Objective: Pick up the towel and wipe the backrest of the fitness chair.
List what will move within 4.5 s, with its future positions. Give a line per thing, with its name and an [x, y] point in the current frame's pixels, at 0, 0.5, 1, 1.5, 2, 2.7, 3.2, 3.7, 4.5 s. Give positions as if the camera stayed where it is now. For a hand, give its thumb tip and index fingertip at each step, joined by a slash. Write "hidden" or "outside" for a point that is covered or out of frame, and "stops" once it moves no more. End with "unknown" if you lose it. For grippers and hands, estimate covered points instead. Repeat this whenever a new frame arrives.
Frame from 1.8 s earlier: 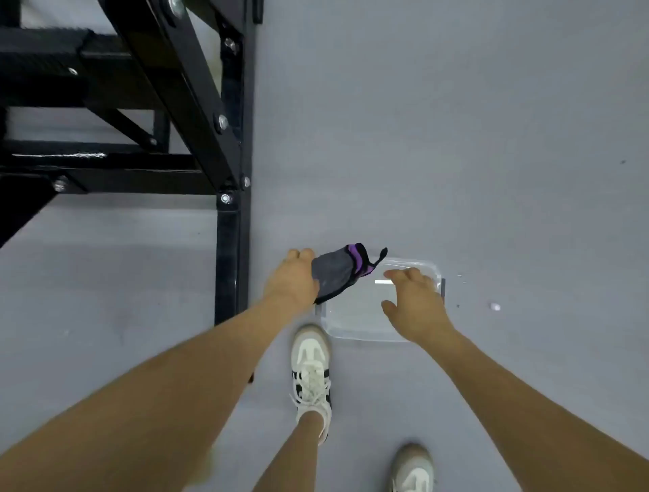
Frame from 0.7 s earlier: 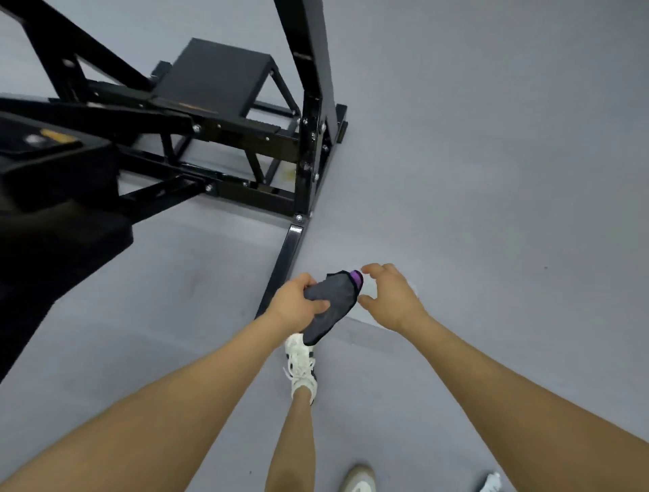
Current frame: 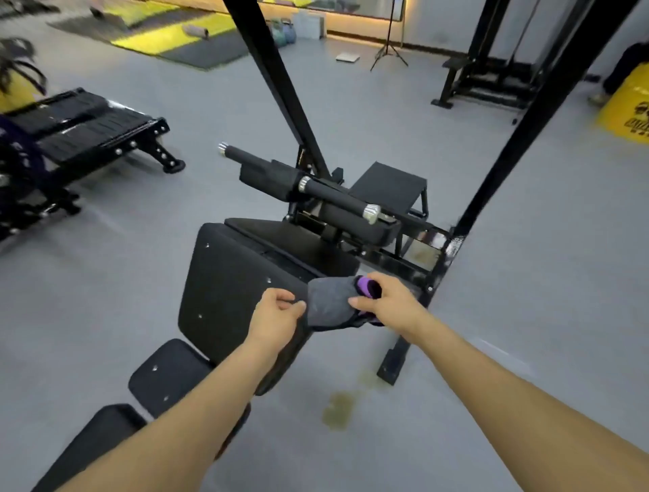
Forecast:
gray and purple towel: [337, 302] [227, 303] [220, 288] [223, 267] [224, 264] [199, 247] [208, 254] stops
left hand: [303, 301]/[294, 297] [222, 298]/[230, 289] [210, 276]/[217, 275] [199, 285]/[191, 281] [218, 290]/[190, 267] stops
right hand: [350, 301]/[357, 293] [219, 312]/[230, 302] [210, 293]/[216, 279] [240, 267]/[220, 251] [237, 261]/[211, 256] [208, 250]/[189, 239] [208, 259]/[203, 249] [215, 259]/[203, 246] [215, 264]/[204, 250]

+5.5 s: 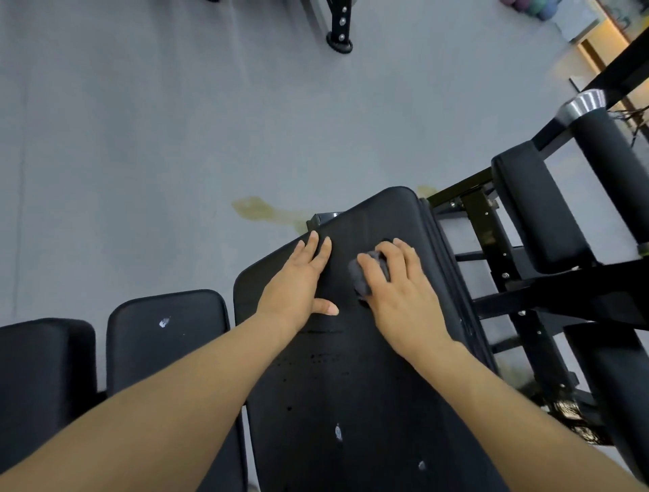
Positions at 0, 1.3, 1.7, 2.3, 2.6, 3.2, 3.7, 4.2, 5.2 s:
gray and purple towel: [368, 272] [397, 193] [386, 248] [387, 216] [372, 289] [334, 295] [319, 261] [317, 249] [329, 292]
left hand: [338, 306]/[330, 230] [337, 305]/[330, 230] [337, 304]/[329, 230] [337, 305]/[329, 229] [336, 305]/[329, 230] [311, 317]/[294, 249] [303, 323]/[289, 253] stops
right hand: [372, 293]/[368, 258] [392, 200]/[399, 170] [384, 264]/[385, 228] [382, 232]/[386, 199] [372, 314]/[371, 272] [346, 318]/[331, 279] [328, 284]/[322, 249] [330, 270]/[323, 238] [347, 306]/[335, 269]

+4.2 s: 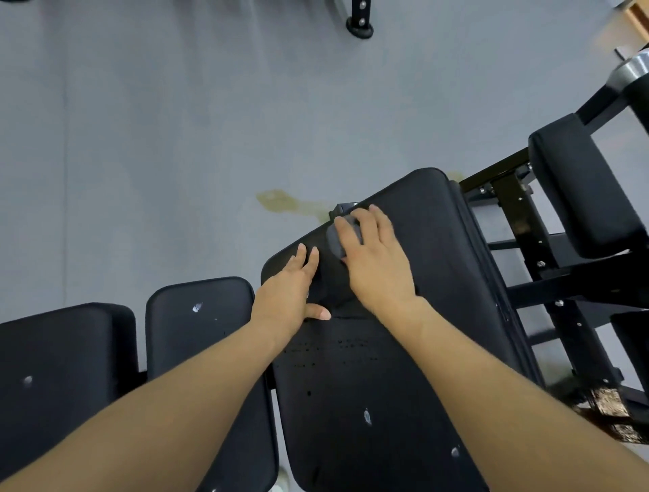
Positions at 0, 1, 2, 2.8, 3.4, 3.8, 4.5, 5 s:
gray and purple towel: [343, 235] [356, 278] [362, 318] [332, 295] [333, 237] [310, 273] [344, 216] [335, 223]
left hand: [328, 310]/[315, 240] [326, 310]/[314, 238] [330, 310]/[315, 239] [300, 312]/[288, 255] [298, 311]/[288, 256] [298, 310]/[288, 254] [297, 311]/[289, 254] [235, 337]/[240, 273]
right hand: [356, 256]/[348, 224] [374, 291]/[361, 254] [378, 344]/[367, 296] [352, 315]/[334, 277] [347, 245]/[338, 216] [332, 280]/[315, 251] [349, 236]/[350, 201] [350, 240]/[341, 206]

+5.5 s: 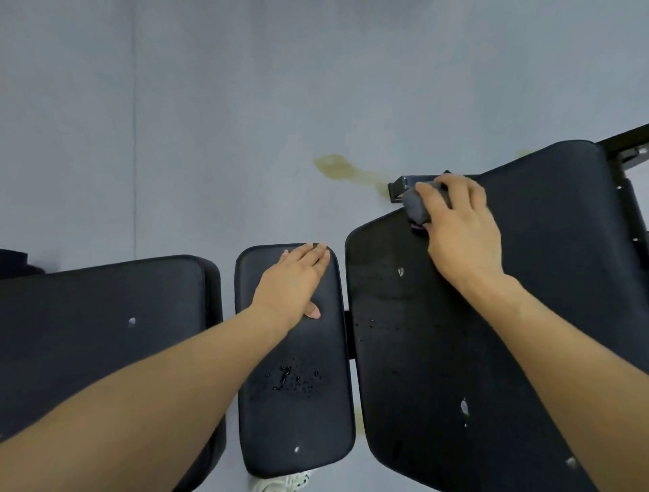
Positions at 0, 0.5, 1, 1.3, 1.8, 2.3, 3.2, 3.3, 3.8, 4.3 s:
gray and purple towel: [422, 204] [348, 262] [345, 266] [354, 274] [367, 291] [387, 293] [412, 280] [414, 295] [415, 309] [401, 321]
left hand: [314, 303]/[327, 240] [314, 304]/[326, 241] [316, 305]/[327, 242] [314, 305]/[327, 242] [313, 306]/[325, 242] [312, 306]/[325, 243] [312, 305]/[325, 244] [312, 305]/[326, 243] [319, 304]/[334, 248] [304, 349]/[324, 286]
right hand: [438, 227]/[433, 189] [365, 283]/[350, 258] [363, 296]/[353, 260] [375, 281]/[360, 260] [388, 300]/[373, 273] [413, 318]/[394, 277] [433, 306]/[424, 266] [438, 323]/[427, 283] [440, 334]/[427, 295] [422, 344]/[411, 306]

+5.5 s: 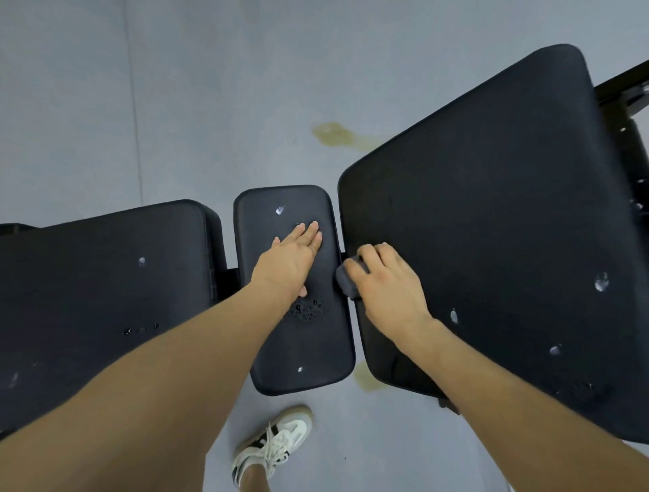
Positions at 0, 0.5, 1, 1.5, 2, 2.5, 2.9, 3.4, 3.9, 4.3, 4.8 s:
gray and purple towel: [351, 277] [375, 263] [354, 281] [346, 264] [384, 259] [420, 268] [419, 234] [501, 256] [584, 243] [590, 134] [570, 79]
left hand: [297, 286]/[315, 225] [295, 286]/[315, 226] [297, 287]/[315, 225] [299, 286]/[317, 225] [314, 263]/[331, 225] [374, 250]/[406, 204] [365, 247]/[407, 202] [380, 236]/[405, 204] [445, 237]/[490, 186] [443, 250]/[488, 191] [441, 254]/[477, 198]
right hand: [372, 286]/[357, 264] [398, 289]/[387, 253] [370, 304]/[358, 277] [361, 278]/[350, 257] [403, 286]/[396, 245] [428, 301]/[433, 256] [431, 258]/[438, 216] [510, 283]/[521, 239] [583, 277]/[617, 232] [580, 150]/[623, 104] [561, 90]/[599, 51]

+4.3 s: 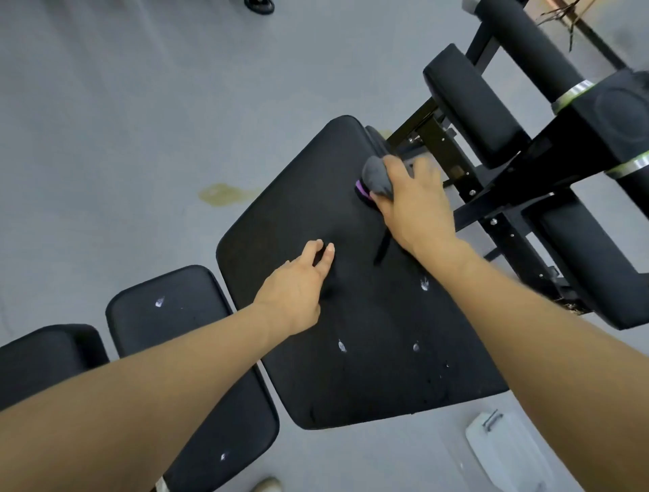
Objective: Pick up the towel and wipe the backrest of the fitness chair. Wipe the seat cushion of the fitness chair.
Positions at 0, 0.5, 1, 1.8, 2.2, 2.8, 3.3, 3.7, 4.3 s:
gray and purple towel: [379, 178] [355, 141] [388, 192] [404, 289] [396, 244] [374, 248] [362, 255] [381, 311] [380, 309]
left hand: [313, 294]/[331, 235] [315, 296]/[328, 240] [324, 292]/[328, 241] [324, 293]/[327, 239] [313, 322]/[317, 266] [312, 332]/[317, 274] [311, 330]/[317, 277] [370, 336]/[386, 271] [387, 321]/[371, 285]
right hand: [378, 190]/[390, 154] [351, 150]/[366, 118] [383, 205]/[403, 172] [414, 303]/[421, 274] [405, 259]/[419, 233] [390, 267]/[396, 242] [375, 275]/[381, 253] [412, 332]/[416, 271] [434, 331]/[444, 300]

